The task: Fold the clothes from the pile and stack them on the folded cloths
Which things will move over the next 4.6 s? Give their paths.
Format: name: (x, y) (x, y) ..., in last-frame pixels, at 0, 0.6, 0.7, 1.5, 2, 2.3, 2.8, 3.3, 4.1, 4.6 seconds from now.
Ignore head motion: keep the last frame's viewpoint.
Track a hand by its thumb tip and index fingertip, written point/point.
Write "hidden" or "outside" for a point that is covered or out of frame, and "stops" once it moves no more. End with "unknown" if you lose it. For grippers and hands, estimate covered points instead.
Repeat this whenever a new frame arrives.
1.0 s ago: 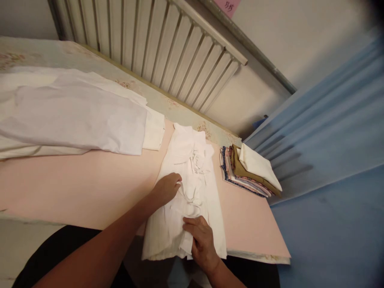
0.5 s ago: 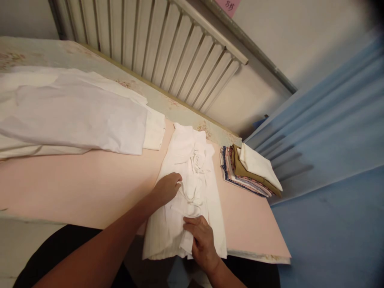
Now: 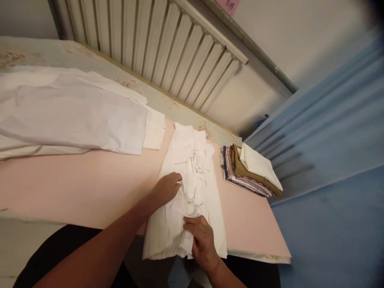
white shirt with ties: (190, 192) (190, 192) (190, 192) (193, 195) (196, 198) (197, 200) (196, 198) stops
left hand: (178, 183)/(181, 183) (178, 183)/(182, 182) (178, 182)/(183, 180) (143, 221)/(145, 218) (149, 251)/(145, 257) (156, 255)/(149, 250) (155, 252)/(148, 243) (151, 250)/(144, 242) (147, 248)/(142, 240) (147, 247)/(143, 239)
right hand: (191, 233)/(183, 228) (192, 233)/(183, 228) (192, 233)/(183, 228) (195, 236)/(185, 233) (194, 235)/(187, 232) (195, 235)/(187, 232) (196, 237)/(186, 233) (194, 238)/(185, 238) (194, 243)/(182, 241) (188, 254)/(181, 259)

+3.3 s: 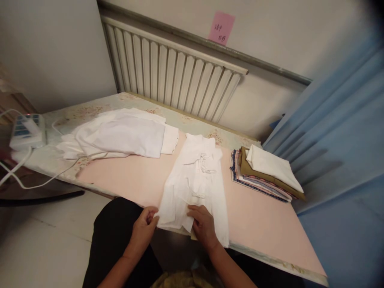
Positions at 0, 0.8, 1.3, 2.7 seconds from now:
left hand: (161, 215)/(158, 213) (159, 215)/(157, 212) (159, 215)/(158, 212) (168, 228)/(168, 224)
right hand: (195, 218)/(186, 215) (194, 222)/(184, 218) (187, 226)/(182, 228) (191, 229)/(185, 228)

